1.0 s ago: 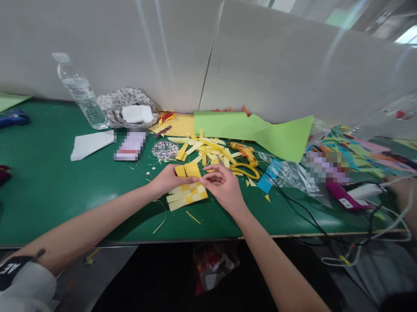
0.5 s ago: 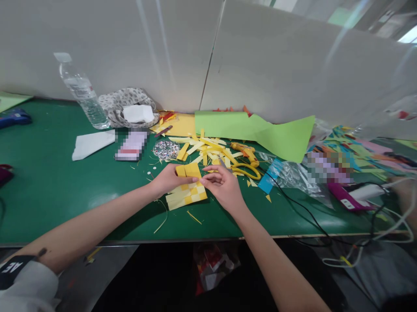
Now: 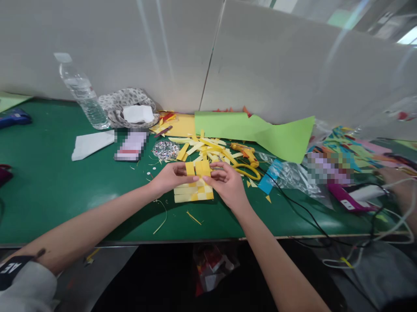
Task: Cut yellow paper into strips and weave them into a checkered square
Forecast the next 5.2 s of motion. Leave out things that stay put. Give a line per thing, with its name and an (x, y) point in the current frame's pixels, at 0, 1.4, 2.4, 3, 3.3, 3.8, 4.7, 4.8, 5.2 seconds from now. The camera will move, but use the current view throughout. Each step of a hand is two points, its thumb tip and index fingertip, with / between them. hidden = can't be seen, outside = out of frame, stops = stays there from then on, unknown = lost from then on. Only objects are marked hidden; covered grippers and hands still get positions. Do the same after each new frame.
yellow checkered paper weave: (197, 187) (204, 191) (201, 173) (195, 177) (195, 177) (198, 186) (197, 194) stops
left hand: (199, 179)/(198, 171) (198, 182)/(197, 175) (194, 166)/(189, 158) (197, 174)/(197, 171) (193, 165)/(196, 167) (197, 173)/(197, 179) (195, 175)/(197, 177) stops
right hand: (204, 178)/(210, 167) (203, 180)/(208, 166) (210, 171)/(221, 162) (197, 178)/(207, 165) (196, 177)/(209, 164) (202, 172)/(213, 158) (202, 172)/(210, 160) stops

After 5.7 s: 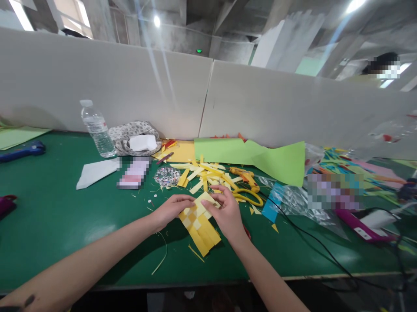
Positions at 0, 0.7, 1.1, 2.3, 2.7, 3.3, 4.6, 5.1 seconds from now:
yellow checkered paper weave: (199, 224) (200, 222) (200, 224) (203, 227) (203, 226) (202, 227) (201, 216) (199, 213)
left hand: (196, 204)/(198, 204) (196, 204)/(198, 204) (196, 204)/(198, 205) (201, 208)/(199, 207) (200, 205)/(197, 209) (202, 216)/(197, 213) (202, 216)/(204, 205) (201, 211)/(202, 203)

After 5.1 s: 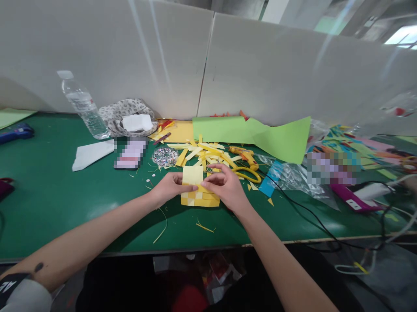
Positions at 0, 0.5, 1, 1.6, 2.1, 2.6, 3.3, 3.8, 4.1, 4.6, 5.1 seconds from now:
yellow checkered paper weave: (197, 190) (197, 189) (196, 187) (195, 181) (194, 177) (193, 177) (195, 181) (193, 177) (193, 179) stops
left hand: (199, 188)/(201, 180) (197, 184)/(198, 180) (195, 180)/(196, 177) (193, 175)/(193, 173) (192, 173)/(191, 168) (195, 177)/(194, 168) (196, 181)/(191, 179) (194, 177)/(193, 170) (195, 179)/(195, 171) stops
right hand: (201, 182)/(208, 168) (207, 185)/(211, 170) (208, 186)/(213, 168) (204, 185)/(211, 168) (203, 179)/(213, 165) (203, 178)/(211, 165) (207, 180)/(213, 170) (206, 177)/(213, 168) (209, 177)/(214, 171) (204, 183)/(210, 169) (202, 183)/(208, 171)

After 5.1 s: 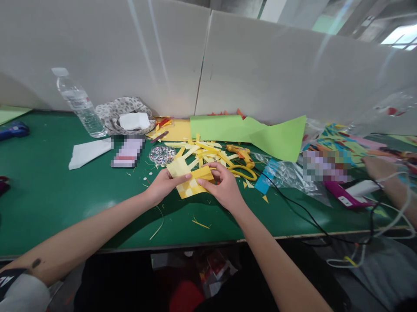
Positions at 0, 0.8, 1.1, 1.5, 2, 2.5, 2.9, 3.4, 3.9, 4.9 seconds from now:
yellow checkered paper weave: (190, 179) (189, 180) (187, 177) (183, 173) (185, 175) (186, 176) (187, 176) (187, 177) (191, 180) (198, 176)
left hand: (191, 175)/(192, 170) (193, 178)/(192, 168) (191, 176)/(189, 167) (188, 172)/(185, 163) (190, 174)/(187, 166) (190, 175)/(188, 166) (190, 175)/(188, 165) (190, 175)/(189, 166) (191, 177)/(191, 170) (186, 168)/(188, 173)
right hand: (198, 180)/(204, 169) (198, 178)/(207, 167) (195, 183)/(206, 161) (199, 176)/(210, 164) (205, 171)/(213, 160) (198, 178)/(208, 162) (197, 178)/(207, 164) (195, 181)/(205, 164) (196, 177)/(207, 163) (202, 173)/(212, 162)

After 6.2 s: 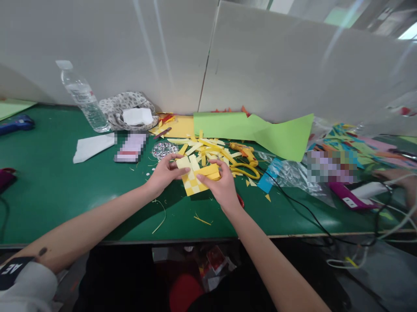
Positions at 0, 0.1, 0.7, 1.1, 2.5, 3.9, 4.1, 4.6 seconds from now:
yellow checkered paper weave: (196, 177) (197, 178) (193, 181) (193, 181) (192, 181) stops
left hand: (189, 168)/(183, 157) (187, 165)/(180, 153) (187, 212)/(197, 198) stops
right hand: (199, 175)/(210, 163) (199, 176)/(209, 163) (196, 180)/(204, 167) (211, 174)/(211, 159) (202, 176)/(192, 169) (202, 173)/(193, 167) (195, 174)/(187, 167) (192, 176)/(183, 169)

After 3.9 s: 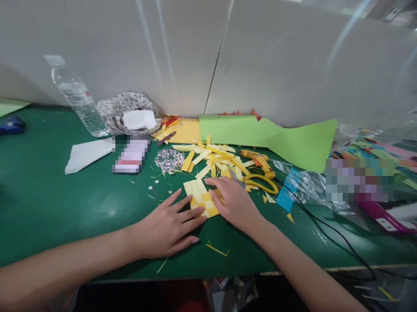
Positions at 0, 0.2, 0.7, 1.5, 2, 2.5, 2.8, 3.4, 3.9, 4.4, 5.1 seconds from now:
yellow checkered paper weave: (202, 199) (200, 200) (199, 200) (201, 201) (201, 202) (205, 204) (209, 203) stops
yellow hot glue gun: (257, 159) (257, 159) (257, 159) (257, 159) (257, 159) (257, 159) (257, 158) (270, 150) (222, 175) stops
right hand: (214, 191)/(203, 182) (207, 191)/(196, 182) (203, 194)/(192, 184) (205, 198)/(197, 184) (208, 201)/(199, 197) (216, 196)/(210, 201) (253, 162)/(259, 158) (266, 158)/(282, 153) (230, 181)/(235, 168) (229, 182)/(233, 172) (230, 181)/(232, 173)

